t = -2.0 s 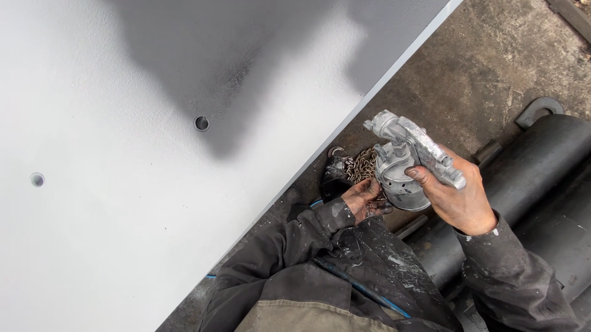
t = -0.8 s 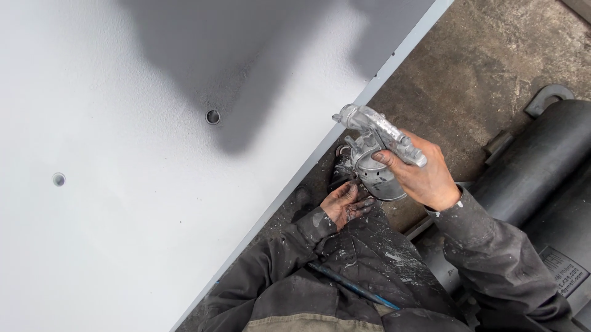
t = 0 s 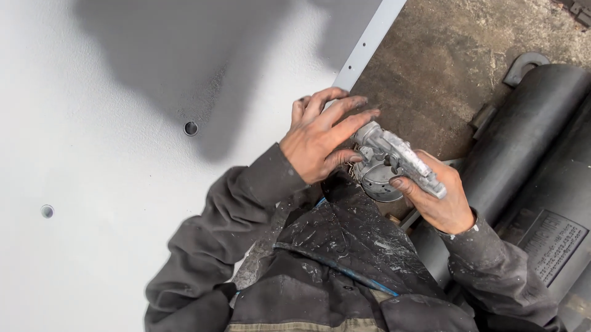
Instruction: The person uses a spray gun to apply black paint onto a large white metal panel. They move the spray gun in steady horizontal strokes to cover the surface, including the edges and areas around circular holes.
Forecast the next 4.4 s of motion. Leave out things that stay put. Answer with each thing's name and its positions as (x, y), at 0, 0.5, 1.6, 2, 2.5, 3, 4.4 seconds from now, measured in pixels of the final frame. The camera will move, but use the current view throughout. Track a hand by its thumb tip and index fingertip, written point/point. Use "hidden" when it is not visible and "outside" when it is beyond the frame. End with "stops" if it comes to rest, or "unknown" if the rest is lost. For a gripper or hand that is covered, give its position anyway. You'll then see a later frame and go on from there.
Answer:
silver paint spray gun with cup: (386, 163) (361, 220) (376, 193) (428, 99) (418, 121) (357, 197) (424, 84)
blue air hose: (337, 267) (345, 282) (330, 276) (336, 270) (353, 261) (353, 253) (351, 239)
left hand: (364, 154)/(374, 115) (327, 216)/(339, 186) (317, 193)/(319, 159) (267, 243)/(270, 239) (274, 259)/(282, 261) (286, 267)/(283, 257) (281, 256)/(288, 258)
right hand: (394, 179)/(396, 165) (365, 247)/(368, 228) (396, 204)/(395, 206) (433, 96)/(441, 97) (425, 125)/(437, 126) (366, 206)/(364, 196) (426, 73)/(439, 87)

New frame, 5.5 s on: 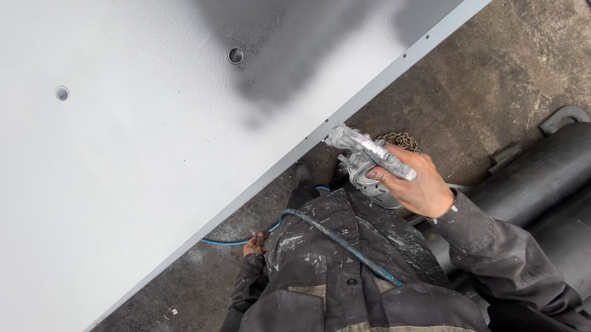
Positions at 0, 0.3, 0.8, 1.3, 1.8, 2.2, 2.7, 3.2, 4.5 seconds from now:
silver paint spray gun with cup: (369, 166) (360, 167) (423, 109) (506, 51) (460, 82) (385, 145) (353, 193) (451, 126) (385, 190)
blue air hose: (338, 240) (331, 244) (334, 236) (341, 229) (342, 234) (322, 252) (310, 260) (321, 246) (329, 278)
left hand: (267, 229)/(266, 233) (261, 239)/(257, 239) (261, 239)/(265, 244) (260, 233)/(270, 235) (255, 233)/(266, 235) (236, 237)/(247, 239) (231, 236)/(242, 241) (247, 237)/(250, 244) (292, 208)/(295, 204)
right hand: (372, 169)/(373, 162) (360, 173)/(366, 169) (422, 111)/(424, 99) (508, 42)/(510, 44) (462, 80)/(471, 69) (384, 152)/(390, 145) (352, 202)/(355, 191) (449, 125)/(452, 118) (380, 191)/(388, 188)

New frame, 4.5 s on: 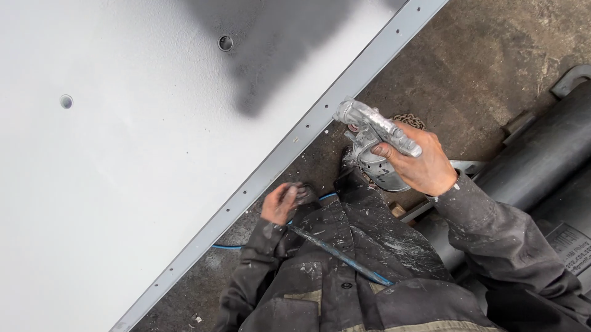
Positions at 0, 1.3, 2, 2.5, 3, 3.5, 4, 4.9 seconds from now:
silver paint spray gun with cup: (377, 143) (449, 93) (466, 84) (390, 137) (348, 193) (382, 159) (447, 106) (443, 114)
blue air hose: (338, 255) (395, 231) (416, 236) (389, 258) (367, 288) (375, 273) (401, 246) (407, 254)
left hand: (293, 188)/(297, 185) (394, 131)/(405, 139) (407, 130)/(412, 138) (372, 158)/(381, 165) (342, 203)/(354, 204) (360, 183)/(371, 184) (389, 148)/(405, 158) (395, 157)/(397, 171)
right hand: (371, 143)/(381, 142) (443, 97)/(452, 91) (461, 79)/(475, 100) (382, 141)/(397, 141) (349, 197)/(353, 191) (378, 166)/(391, 165) (437, 110)/(447, 105) (437, 119)/(446, 106)

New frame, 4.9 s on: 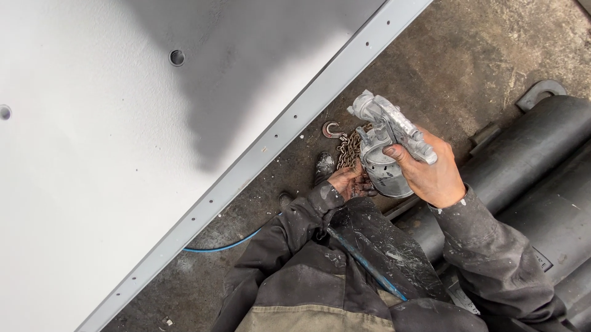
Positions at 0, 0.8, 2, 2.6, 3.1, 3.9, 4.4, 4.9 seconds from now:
silver paint spray gun with cup: (387, 143) (289, 223) (379, 148) (409, 118) (337, 165) (307, 175) (387, 100) (385, 123)
blue air hose: (366, 265) (328, 302) (349, 271) (370, 258) (341, 283) (316, 293) (357, 254) (351, 267)
left hand: (359, 168)/(362, 182) (306, 208)/(319, 208) (345, 172)/(351, 178) (377, 146)/(386, 157) (332, 176)/(342, 184) (308, 189)/(324, 192) (366, 131)/(375, 143) (356, 149)/(364, 164)
right hand: (380, 148)/(391, 135) (282, 227)/(295, 221) (372, 151)/(384, 152) (400, 116)/(415, 108) (326, 162)/(338, 154) (300, 175)/(309, 169) (374, 96)/(387, 88) (370, 108)/(390, 124)

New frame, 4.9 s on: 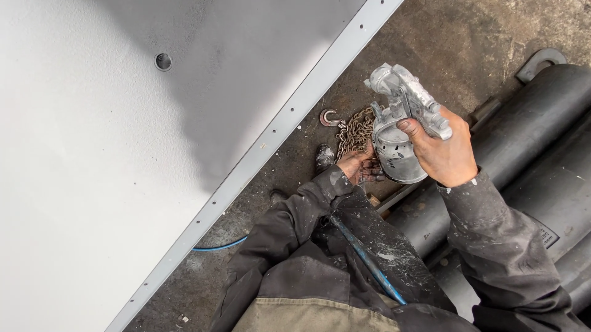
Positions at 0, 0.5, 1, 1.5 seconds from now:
silver paint spray gun with cup: (402, 123) (341, 179) (293, 227) (286, 226)
blue air hose: (368, 261) (341, 292) (320, 318) (320, 320)
left hand: (364, 143)/(372, 157) (340, 182)/(346, 191) (305, 220)/(317, 218) (298, 225)/(310, 224)
right hand: (386, 109)/(406, 123) (330, 180)/(345, 171) (289, 234)/(299, 222) (285, 238)/(294, 227)

